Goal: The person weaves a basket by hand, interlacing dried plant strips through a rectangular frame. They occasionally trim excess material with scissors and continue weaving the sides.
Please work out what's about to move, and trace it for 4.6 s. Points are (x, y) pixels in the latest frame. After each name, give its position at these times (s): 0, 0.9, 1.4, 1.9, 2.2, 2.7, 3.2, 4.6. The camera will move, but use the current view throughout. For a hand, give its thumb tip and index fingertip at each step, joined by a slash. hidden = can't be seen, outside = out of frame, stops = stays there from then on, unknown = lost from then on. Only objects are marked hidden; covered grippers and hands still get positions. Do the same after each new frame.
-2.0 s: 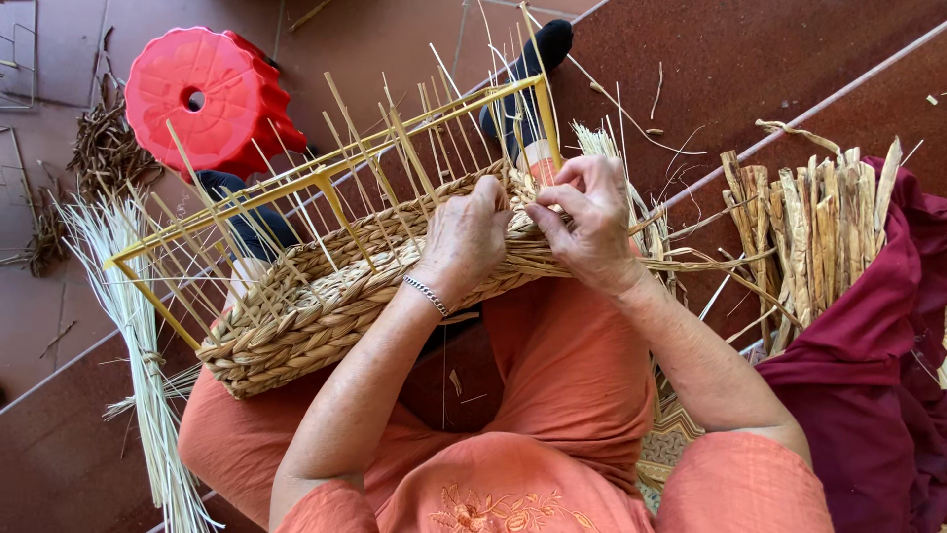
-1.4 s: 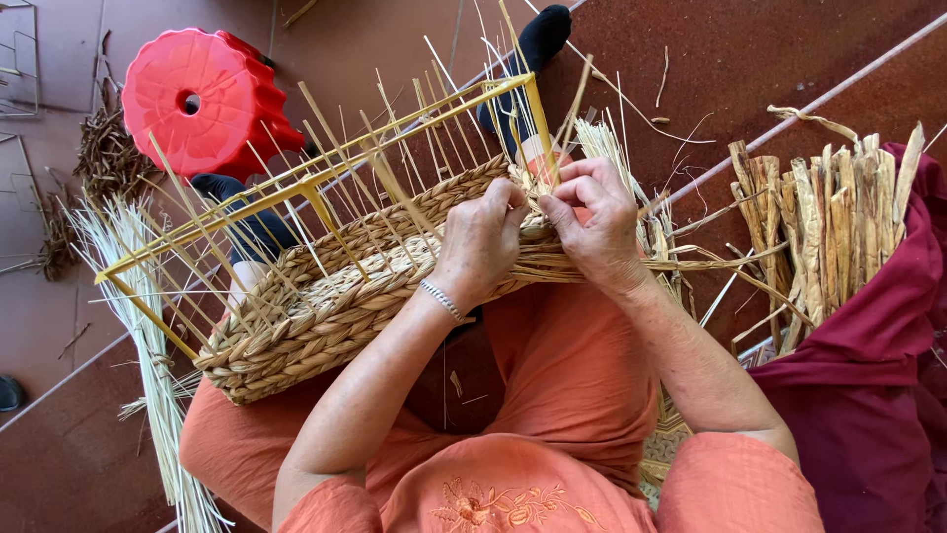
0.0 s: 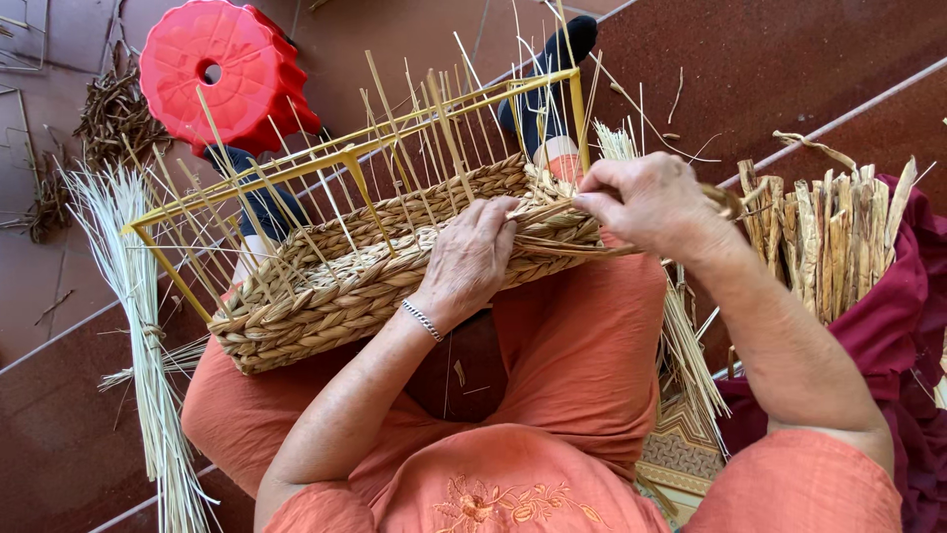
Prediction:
woven basket on yellow frame: (385, 252) (382, 256) (388, 252) (386, 253) (386, 251) (382, 250) (422, 217) (393, 244)
left hand: (519, 229)/(512, 212) (502, 211)/(510, 189) (521, 245)/(536, 203) (540, 214)/(538, 201) (522, 233)/(522, 229) (522, 205)/(500, 144) (551, 193)/(547, 186) (544, 210)/(537, 207)
right hand: (570, 205)/(579, 201) (584, 244)/(603, 222) (582, 218)/(578, 205) (572, 197)/(576, 188) (544, 212)/(573, 195) (581, 225)/(605, 209) (585, 230)/(606, 215) (572, 204)/(597, 200)

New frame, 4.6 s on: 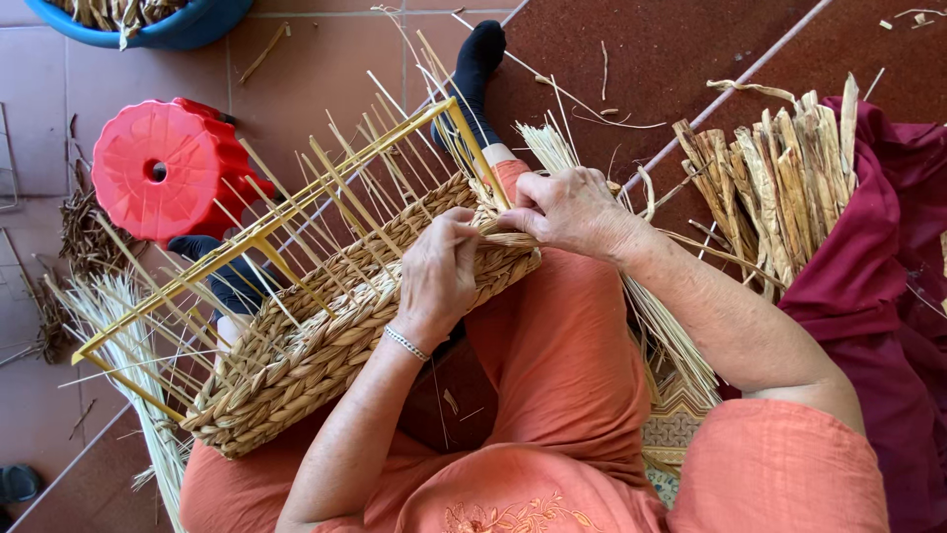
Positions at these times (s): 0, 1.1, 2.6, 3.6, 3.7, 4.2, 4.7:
long dried plant strip: hidden (839, 146) (657, 159) (624, 120) (625, 120) (642, 121) (638, 142)
left hand: (475, 231)/(466, 231) (470, 222)/(463, 216) (477, 246)/(474, 245) (479, 217)/(489, 198) (485, 223)/(492, 203) (478, 204)/(459, 181) (491, 205)/(493, 192)
right hand: (502, 218)/(527, 207) (793, 166)/(795, 173) (496, 215)/(502, 208) (555, 245)/(553, 216) (567, 226)/(563, 206) (510, 170)/(507, 159) (495, 167)/(477, 162)

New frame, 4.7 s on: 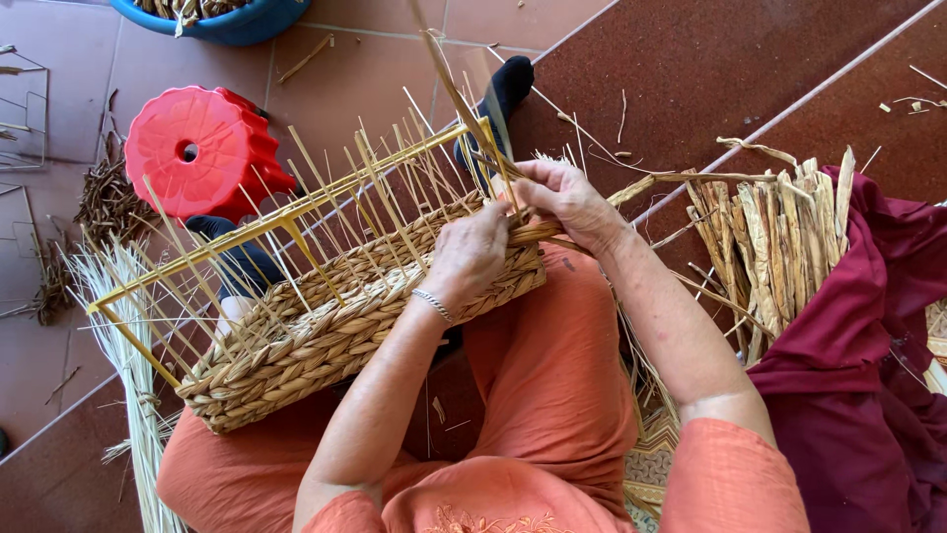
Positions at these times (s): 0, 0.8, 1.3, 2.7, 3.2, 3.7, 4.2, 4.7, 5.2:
woven basket on yellow frame: (340, 293) (341, 293) (315, 285) (395, 253) (353, 283) (347, 271) (334, 289) (347, 275) (346, 274)
left hand: (504, 221)/(507, 210) (537, 210)/(514, 236) (479, 177)/(465, 208) (271, 304)/(282, 306) (277, 304)/(289, 304) (267, 315)/(255, 308) (281, 344)/(281, 309) (316, 348)/(295, 332) (280, 351)/(272, 353)
right hand: (514, 186)/(498, 180) (639, 158)/(611, 173) (566, 180)/(555, 192) (452, 422)/(452, 416) (327, 391)/(328, 379) (348, 311)/(360, 296) (286, 304)/(300, 305) (316, 303)/(338, 295) (313, 319)/(353, 300)

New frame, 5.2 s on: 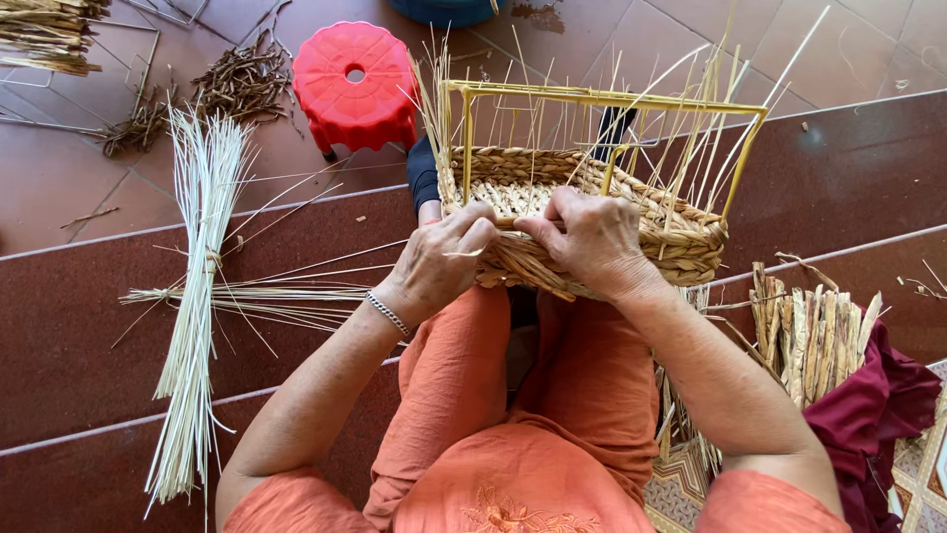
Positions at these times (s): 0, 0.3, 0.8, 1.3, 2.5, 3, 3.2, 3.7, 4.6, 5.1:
left hand: (482, 235)/(485, 232) (496, 212)/(489, 191) (511, 211)/(521, 207) (522, 266)/(529, 226) (519, 209)/(515, 167) (520, 229)/(547, 202) (535, 244)/(544, 225) (542, 222)/(541, 208) (536, 214)/(540, 206) (555, 239)/(576, 214)
right hand: (518, 223)/(553, 223) (536, 237)/(558, 234) (534, 292)/(552, 251) (545, 235)/(542, 220) (554, 257)/(576, 231) (590, 221)/(595, 212) (576, 202)/(587, 204) (581, 223)/(583, 221) (592, 254)/(593, 234) (602, 221)/(608, 199)

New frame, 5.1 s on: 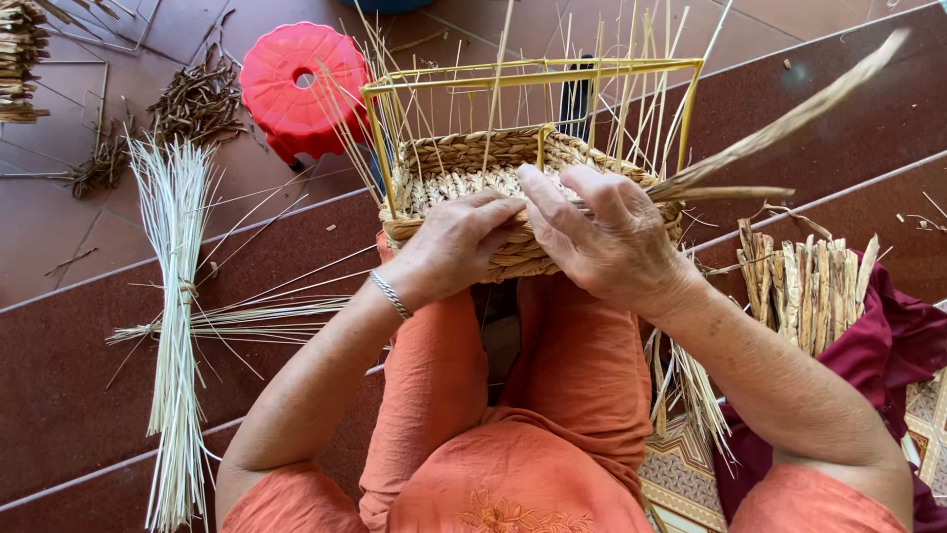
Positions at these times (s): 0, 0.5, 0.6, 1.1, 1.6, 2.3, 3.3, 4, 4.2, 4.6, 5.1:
woven basket on yellow frame: (527, 184) (529, 188) (529, 187) (528, 184) (525, 185) (525, 184) (519, 189) (498, 194) (503, 194) stops
left hand: (503, 234)/(521, 205) (498, 223)/(516, 189) (503, 234)/(518, 204) (498, 240)/(497, 236) (505, 207)/(505, 166) (516, 205)/(505, 166) (401, 188)/(383, 178) (361, 167)/(357, 173) stops
right hand: (541, 212)/(542, 189) (568, 209)/(559, 214) (568, 214)/(562, 212) (532, 213)/(577, 218) (561, 233)/(590, 215) (573, 181)/(578, 172) (614, 182)/(613, 149) (577, 201)/(573, 223) (569, 208)/(557, 203) (591, 242)/(577, 240) (631, 268)/(615, 265)

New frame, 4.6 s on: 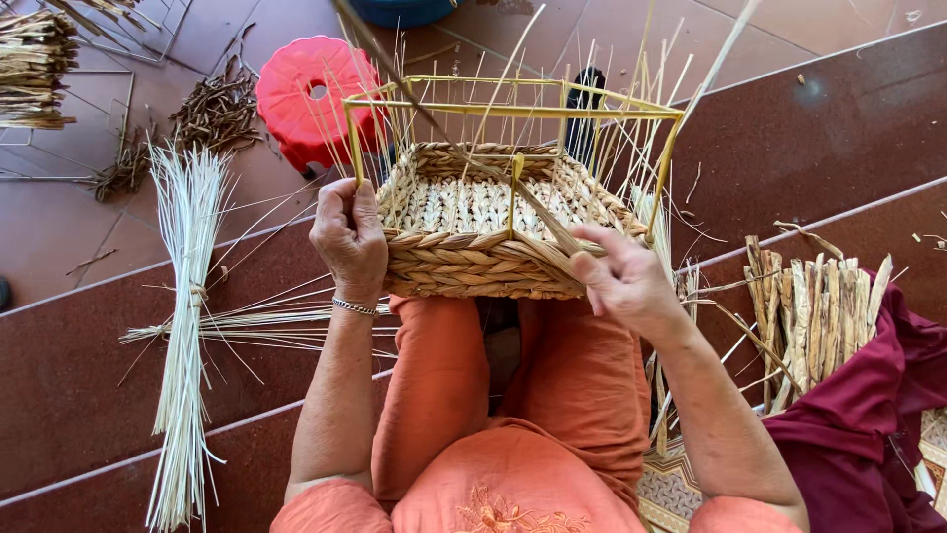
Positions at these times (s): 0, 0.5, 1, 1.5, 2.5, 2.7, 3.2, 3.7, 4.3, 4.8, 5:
woven basket on yellow frame: (511, 207) (508, 210) (506, 208) (472, 199) (474, 202) (488, 202) (497, 204) (503, 210) stops
black scissors: hidden hidden hidden hidden (655, 384) (655, 384) (656, 392) (785, 380) outside (698, 154) (683, 144)
small tied bundle of pale sticks: (684, 303) (684, 303) (684, 303) (684, 303) (743, 321) (721, 326) stops
left hand: (363, 183)/(361, 189) (361, 181)/(358, 186) (358, 179)/(355, 185) (300, 178)/(321, 193) (304, 181)/(319, 187) (327, 178)/(339, 190) (352, 178)/(364, 187) (360, 176)/(370, 186) (366, 180)/(375, 185) stops
right hand: (589, 257)/(577, 255) (631, 284)/(615, 281) (758, 298)/(737, 294) (748, 402)/(737, 399) (700, 382)/(732, 359) (654, 395)/(652, 369) (643, 410)/(658, 372) (756, 405)/(745, 362) outside (667, 188)/(711, 159) (653, 177)/(700, 143)

